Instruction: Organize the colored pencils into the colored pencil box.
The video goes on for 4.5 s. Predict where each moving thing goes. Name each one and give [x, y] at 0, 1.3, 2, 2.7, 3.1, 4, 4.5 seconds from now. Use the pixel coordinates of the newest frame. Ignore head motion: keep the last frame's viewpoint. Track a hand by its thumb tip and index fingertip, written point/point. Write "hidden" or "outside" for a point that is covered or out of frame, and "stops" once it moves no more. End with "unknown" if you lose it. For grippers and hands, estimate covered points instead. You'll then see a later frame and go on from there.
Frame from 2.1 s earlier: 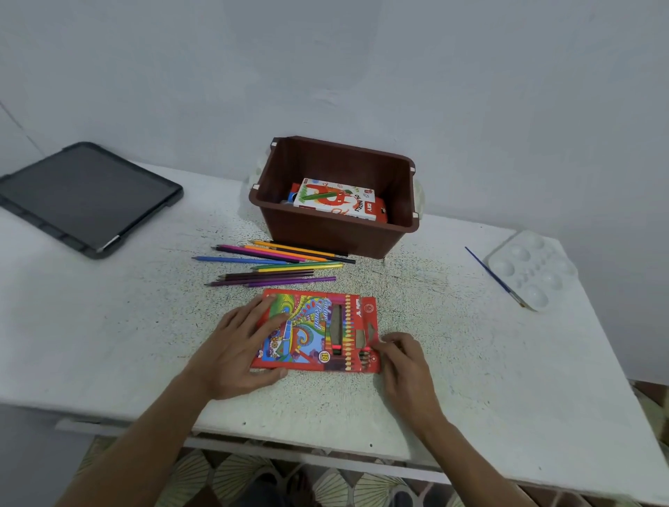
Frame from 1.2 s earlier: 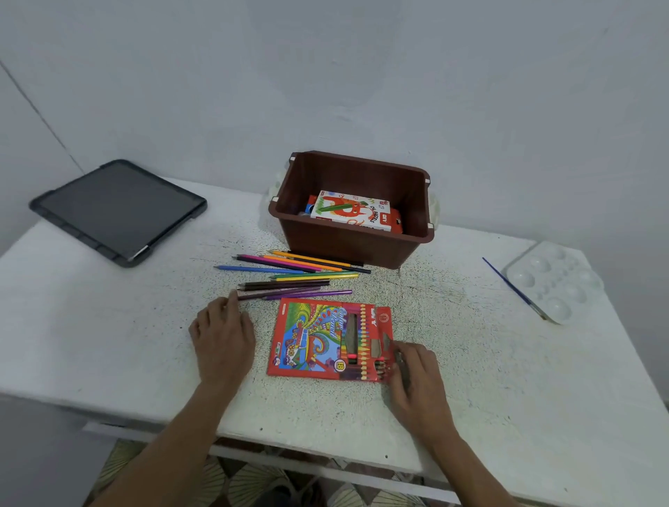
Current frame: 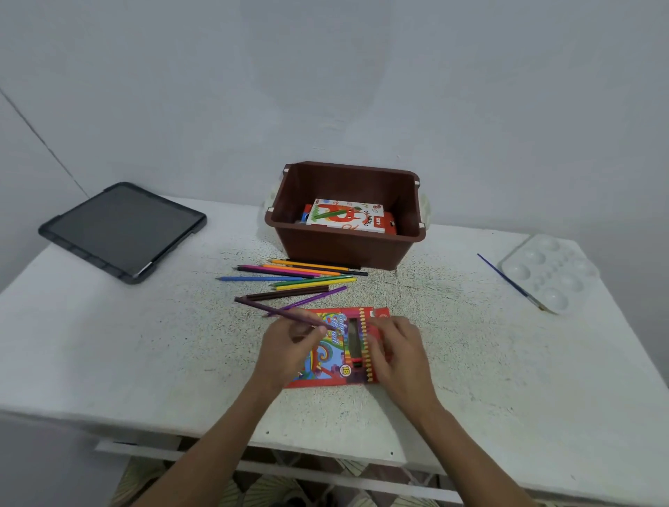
dark plum colored pencil: [284, 314] [402, 350] hidden hidden hidden hidden hidden
violet colored pencil: [305, 301] [305, 301] [305, 301] [254, 278] [300, 315] [440, 336] [401, 346]
left hand: [324, 329]/[321, 325] [295, 356]/[279, 328] [273, 335]/[268, 315] [273, 307]/[270, 302] [343, 340]/[344, 334] [308, 358]/[291, 324] [307, 354]/[291, 330]
right hand: [371, 336]/[368, 323] [435, 348]/[435, 347] [407, 374]/[396, 347] [409, 359]/[403, 336] [358, 342]/[355, 327] [495, 339]/[491, 336] [431, 347]/[431, 348]

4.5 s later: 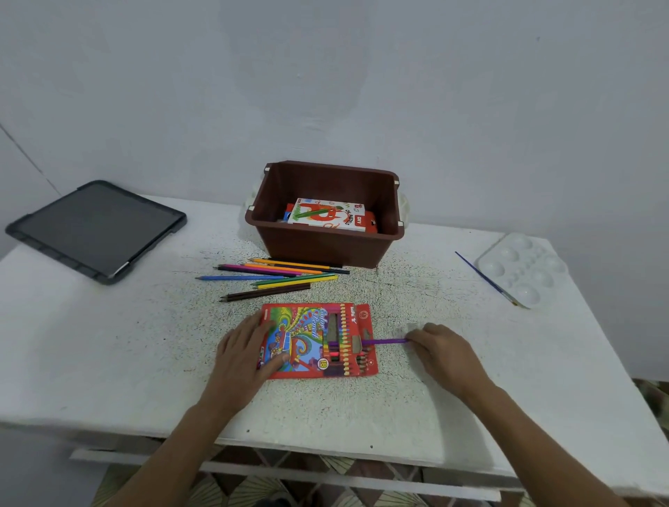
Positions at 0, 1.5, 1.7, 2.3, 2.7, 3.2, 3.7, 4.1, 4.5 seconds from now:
dark brown colored pencil: [266, 294] [266, 300] [270, 288] [296, 311] [359, 320] [408, 329] [366, 338] hidden hidden
left hand: [287, 352]/[272, 328] [242, 320]/[238, 301] [246, 317]/[239, 305] [327, 332]/[323, 322] [299, 329]/[291, 317] [276, 351]/[260, 327] [279, 358]/[266, 331] [279, 357]/[264, 330] [243, 326]/[239, 310]
right hand: [409, 342]/[409, 343] [379, 365]/[371, 333] [378, 360]/[371, 331] [350, 338]/[348, 331] [409, 332]/[409, 329] [459, 336]/[460, 335] [380, 349]/[381, 343] [371, 352]/[369, 337] [377, 349]/[368, 332]

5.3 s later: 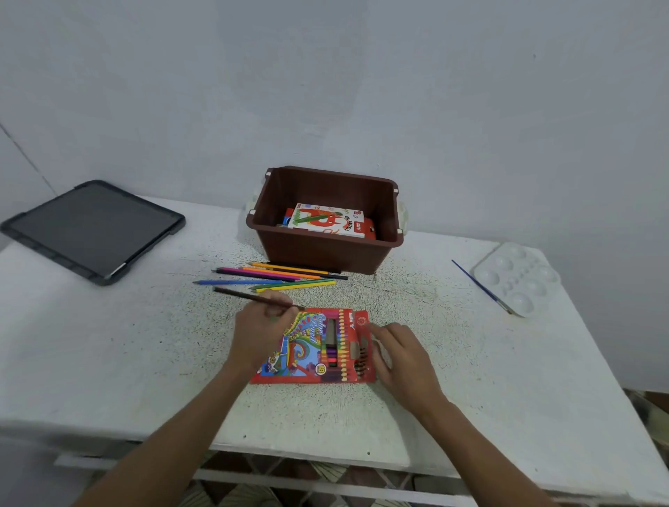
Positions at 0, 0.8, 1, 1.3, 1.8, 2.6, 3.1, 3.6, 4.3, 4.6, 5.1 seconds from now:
brown colored pencil: [259, 299] [390, 320] [399, 331] [368, 342] hidden hidden hidden hidden hidden hidden hidden
yellow colored pencil: [295, 286] [295, 286] [295, 286] [295, 286] [295, 286] [297, 301] [284, 264] [297, 312] [403, 322] [399, 332] hidden
left hand: [296, 311]/[292, 306] [268, 335]/[251, 322] [266, 341]/[251, 327] [268, 339]/[253, 330] [267, 339]/[253, 330] [269, 319]/[270, 291] [272, 303]/[271, 292] [331, 335]/[326, 328] [285, 336]/[267, 315] [289, 356]/[265, 318] [295, 362]/[272, 320]
right hand: [372, 343]/[367, 326] [446, 345]/[437, 330] [456, 352]/[445, 338] [396, 354]/[391, 340] [365, 372]/[360, 341] [372, 365]/[366, 339] [372, 349]/[366, 329] [347, 332]/[343, 320] [455, 336]/[453, 336] [450, 348]/[446, 345] [367, 366]/[366, 348]

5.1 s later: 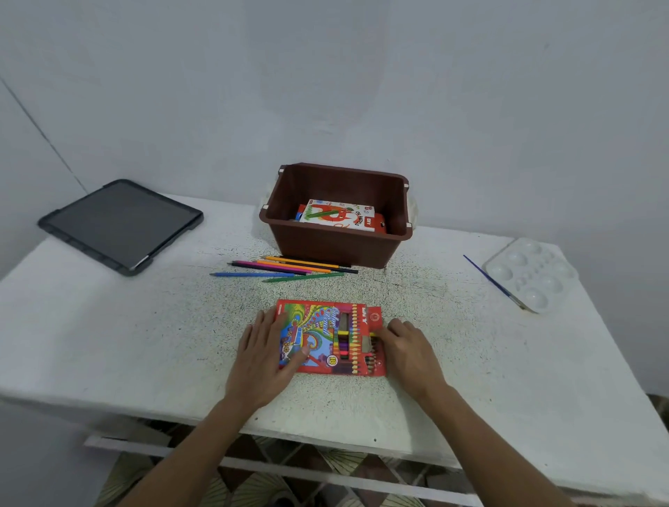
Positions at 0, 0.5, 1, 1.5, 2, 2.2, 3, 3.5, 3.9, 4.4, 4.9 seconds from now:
green colored pencil: [303, 277] [303, 277] [301, 289] [290, 268] [319, 310] [345, 315] [414, 318] hidden hidden hidden hidden
left hand: [304, 349]/[283, 311] [280, 297]/[275, 283] [275, 298]/[275, 288] [282, 285]/[280, 282] [346, 330]/[346, 320] [329, 311]/[327, 307] [284, 329]/[274, 315] [289, 328]/[278, 310] [288, 329]/[277, 312] [275, 300]/[267, 292] [244, 289]/[241, 274]
right hand: [376, 357]/[375, 339] [383, 342]/[379, 325] [385, 352]/[377, 326] [385, 338]/[378, 319] [354, 329]/[351, 321] [381, 329]/[379, 324] [464, 335]/[458, 322] [374, 354]/[373, 328] [382, 333]/[376, 324] [378, 331]/[371, 323] [379, 330]/[368, 325]

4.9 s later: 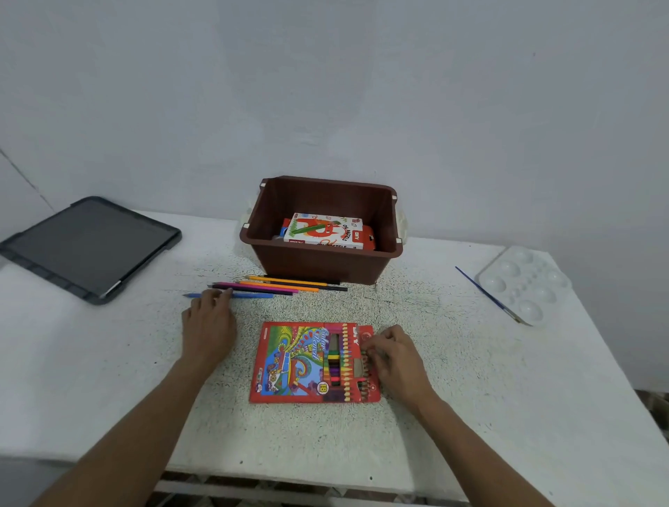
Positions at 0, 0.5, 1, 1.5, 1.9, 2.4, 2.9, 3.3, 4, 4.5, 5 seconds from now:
blue colored pencil: [230, 296] [252, 304] [312, 310] [397, 336] [386, 346] hidden hidden hidden hidden hidden hidden
dark navy colored pencil: [252, 290] [252, 290] [252, 290] [252, 290] [252, 290] [252, 290] [252, 290] [251, 296] [273, 283] [324, 321] [404, 330]
left hand: [227, 313]/[223, 296] [235, 319]/[237, 305] [318, 317]/[315, 314] [273, 342]/[261, 329] [266, 357]/[255, 340] [266, 360]/[256, 339] [246, 325]/[240, 309] [245, 317]/[249, 289] [276, 296]/[272, 289] [323, 329]/[323, 324] [291, 360]/[272, 328]
right hand: [371, 353]/[360, 349] [378, 344]/[372, 332] [355, 339]/[351, 324] [449, 352]/[440, 342] [433, 359]/[426, 348] [359, 378]/[363, 352] [374, 357]/[370, 343] [376, 354]/[369, 340] [367, 344]/[361, 328] [360, 338]/[358, 327] [459, 349]/[450, 341]

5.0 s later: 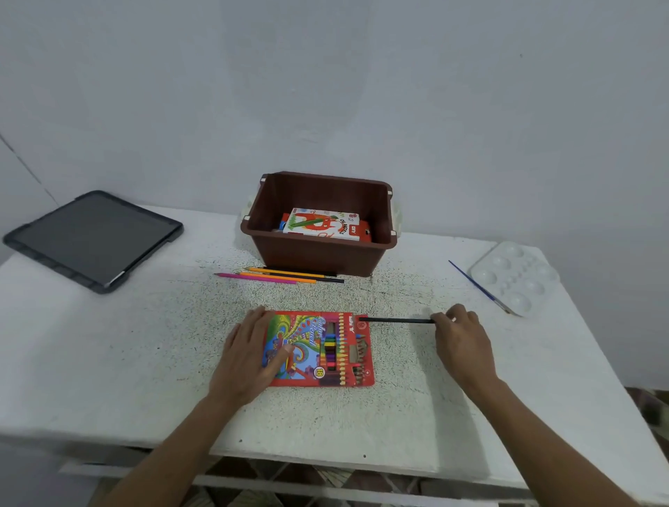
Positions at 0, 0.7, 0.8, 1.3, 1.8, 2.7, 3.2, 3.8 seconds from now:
pink colored pencil: [256, 278] [256, 278] [256, 278] [256, 278] [260, 299] [322, 309] [393, 324] hidden
left hand: [289, 345]/[271, 316] [292, 347]/[271, 313] [292, 348]/[271, 314] [264, 296]/[257, 282] [250, 312]/[247, 297] [318, 311]/[318, 307] [281, 339]/[271, 312] [277, 337]/[270, 309]
right hand: [450, 337]/[442, 330] [353, 374]/[357, 327] [351, 366]/[358, 321] [375, 355]/[377, 323] [371, 351]/[372, 321] [365, 330]/[363, 320] [448, 336]/[442, 327] [357, 352]/[358, 332]

